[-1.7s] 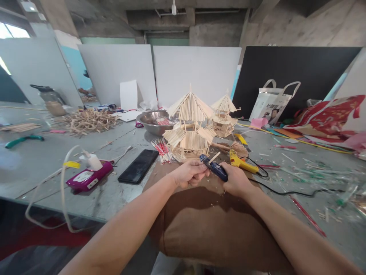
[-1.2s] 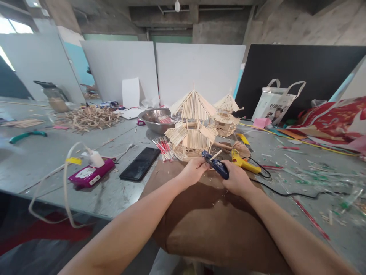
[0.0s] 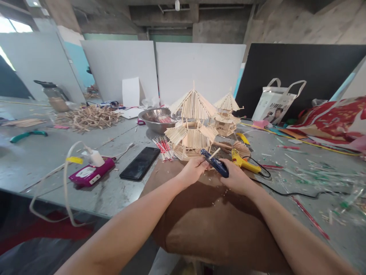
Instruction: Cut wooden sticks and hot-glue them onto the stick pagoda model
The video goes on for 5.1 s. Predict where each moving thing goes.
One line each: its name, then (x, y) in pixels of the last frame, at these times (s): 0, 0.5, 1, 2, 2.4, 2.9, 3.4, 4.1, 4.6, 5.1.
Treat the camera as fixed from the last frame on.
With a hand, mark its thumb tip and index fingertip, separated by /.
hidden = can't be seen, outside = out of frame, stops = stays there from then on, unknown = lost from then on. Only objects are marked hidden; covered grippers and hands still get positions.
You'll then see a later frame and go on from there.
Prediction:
dark blue ratchet cutter: (218, 164) (217, 167) (218, 166) (220, 183) stops
thin wooden stick: (213, 155) (214, 157) (203, 147) (211, 170) (212, 161) (214, 165) (196, 148) (178, 120) stops
left hand: (210, 162)/(208, 171) (208, 165)/(206, 175) (201, 153)/(201, 163) (212, 172)/(206, 175) (207, 165)/(204, 169) (212, 168)/(212, 166) (198, 150)/(198, 156) (181, 116)/(180, 121) stops
right hand: (222, 177)/(215, 164) (223, 181)/(213, 162) (217, 177)/(218, 163) (216, 171)/(217, 173) (221, 165)/(220, 168) (218, 165)/(217, 164) (231, 159)/(231, 155) (241, 163)/(242, 158) (243, 166)/(241, 161) (244, 169)/(241, 157)

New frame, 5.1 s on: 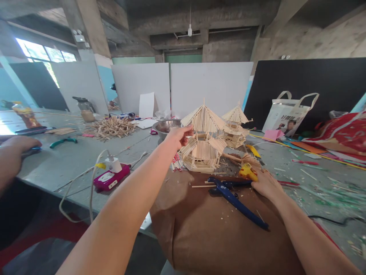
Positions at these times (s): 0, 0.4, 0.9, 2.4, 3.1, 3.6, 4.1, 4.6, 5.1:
yellow hot glue gun: (248, 172) (249, 168) hidden (182, 114) (182, 113) (182, 113) (180, 117) (178, 115) (185, 114)
thin wooden stick: (192, 130) (192, 131) (192, 130) (184, 121) (184, 121) (185, 122) (186, 122) (186, 122) (189, 124)
left hand: (194, 126)/(191, 130) (194, 126)/(191, 130) (193, 127)/(191, 131) (181, 119)/(183, 127) (182, 120)/(184, 128) (183, 121)/(184, 129) (184, 122)/(185, 130) (184, 122)/(186, 130) (187, 125)/(188, 133)

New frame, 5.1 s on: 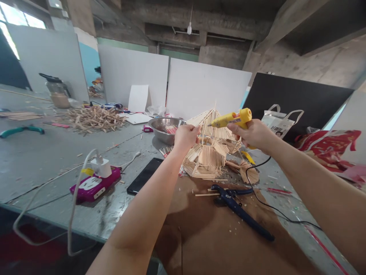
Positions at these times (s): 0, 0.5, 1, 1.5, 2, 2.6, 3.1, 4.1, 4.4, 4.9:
yellow hot glue gun: (233, 118) (237, 120) (230, 117) (229, 118) (229, 119) (230, 120) (278, 147) (265, 183) stops
thin wooden stick: (206, 195) (206, 195) (206, 195) (206, 195) (206, 195) (206, 195) (206, 195) (218, 194) (215, 191) (200, 138)
left hand: (199, 128)/(199, 136) (202, 129)/(203, 137) (202, 129)/(203, 136) (203, 129)/(204, 136) (202, 129)/(203, 136) (202, 129)/(203, 136) (192, 123)/(196, 130) (212, 196)/(211, 195) (203, 191)/(205, 194) (201, 139)/(200, 139)
right hand: (229, 127)/(232, 135) (230, 127)/(234, 137) (223, 124)/(227, 136) (220, 125)/(226, 136) (221, 126)/(225, 135) (222, 127)/(226, 136) (263, 153)/(261, 160) (251, 194)/(253, 175) (255, 189)/(256, 179) (256, 182)/(253, 178)

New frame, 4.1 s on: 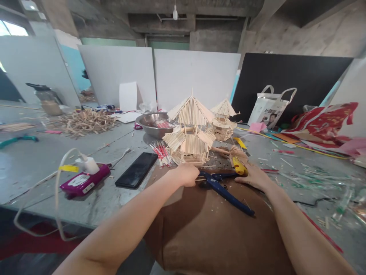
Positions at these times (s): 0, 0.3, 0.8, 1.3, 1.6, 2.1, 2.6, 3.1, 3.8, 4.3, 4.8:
dark blue ratchet cutter: (221, 190) (221, 190) (221, 190) (221, 190) (221, 190) (221, 190) (221, 190) (220, 187) (228, 158) (230, 155) (236, 158)
thin wooden stick: (200, 180) (196, 178) (175, 129) (177, 128) (178, 128) (179, 129) (190, 133) (210, 161) (207, 162) (209, 164) (206, 154)
left hand: (194, 183)/(194, 182) (183, 179)/(187, 181) (176, 129)/(176, 130) (178, 128)/(179, 130) (179, 126)/(180, 131) (178, 125)/(180, 131) (190, 139)/(189, 149) (208, 165)/(205, 174) (207, 165)/(207, 171) (212, 168)/(210, 176) (207, 159)/(207, 164)
right hand: (236, 178)/(239, 160) (238, 173)/(241, 163) (239, 166)/(239, 163) (239, 166)/(237, 164) (239, 166)/(238, 165) (239, 166)/(239, 164) (239, 163)/(240, 167) (230, 196)/(228, 195) (233, 179)/(233, 176) (227, 178)/(227, 161) (230, 172)/(228, 163)

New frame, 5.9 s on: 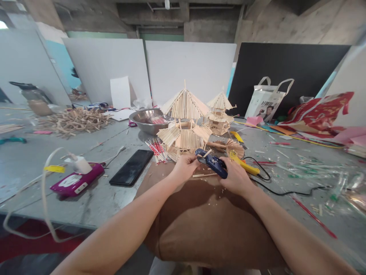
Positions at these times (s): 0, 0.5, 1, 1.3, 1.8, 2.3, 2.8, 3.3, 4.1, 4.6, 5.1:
dark blue ratchet cutter: (214, 163) (214, 164) (214, 166) (214, 164) (215, 165) (215, 167) (215, 165) (215, 167) (217, 165) (214, 174) (215, 178)
thin wooden stick: (205, 155) (207, 156) (207, 155) (207, 155) (208, 155) (208, 157) (207, 154) (209, 157) (209, 156) (199, 154) (209, 169)
left hand: (202, 160)/(199, 169) (202, 161)/(198, 170) (203, 160)/(200, 171) (203, 162)/(204, 166) (206, 161)/(204, 168) (204, 163)/(202, 170) (202, 161)/(204, 164) (205, 163)/(203, 170) (204, 160)/(203, 169) (196, 157)/(194, 164) (207, 171)/(202, 173)
right hand: (221, 177)/(218, 161) (222, 178)/(215, 162) (222, 178)/(216, 166) (221, 177)/(216, 167) (221, 179)/(215, 165) (221, 180)/(216, 168) (220, 178)/(215, 165) (222, 180)/(215, 167) (222, 180)/(214, 158) (212, 182)/(214, 164) (213, 170)/(213, 172)

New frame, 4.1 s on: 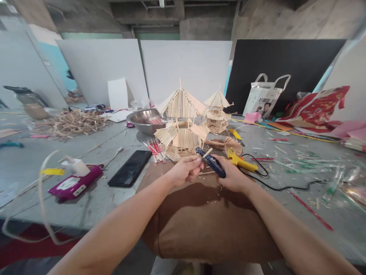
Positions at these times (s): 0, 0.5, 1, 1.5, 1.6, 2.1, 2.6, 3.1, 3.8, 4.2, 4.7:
dark blue ratchet cutter: (213, 163) (211, 172) (211, 176) stops
thin wooden stick: (206, 154) (196, 153) (206, 167) (207, 170) (207, 170) (210, 174) (210, 170) (205, 162) (209, 166) (170, 132) (167, 121)
left hand: (201, 159)/(200, 167) (193, 156)/(191, 163) (205, 170)/(200, 172) (206, 171)/(200, 175) (206, 172)/(202, 175) (210, 176)/(207, 184) (210, 171)/(207, 180) (200, 165)/(197, 170) (211, 169)/(211, 174) (169, 127)/(169, 133) (166, 116)/(167, 123)
right hand: (220, 177)/(211, 156) (210, 180)/(212, 163) (210, 168)/(211, 170) (210, 170)/(213, 173) (210, 170)/(211, 175) (211, 174)/(213, 182) (211, 168)/(212, 176) (213, 165)/(211, 167) (212, 166)/(209, 165) (212, 166)/(209, 167) (212, 167)/(209, 168)

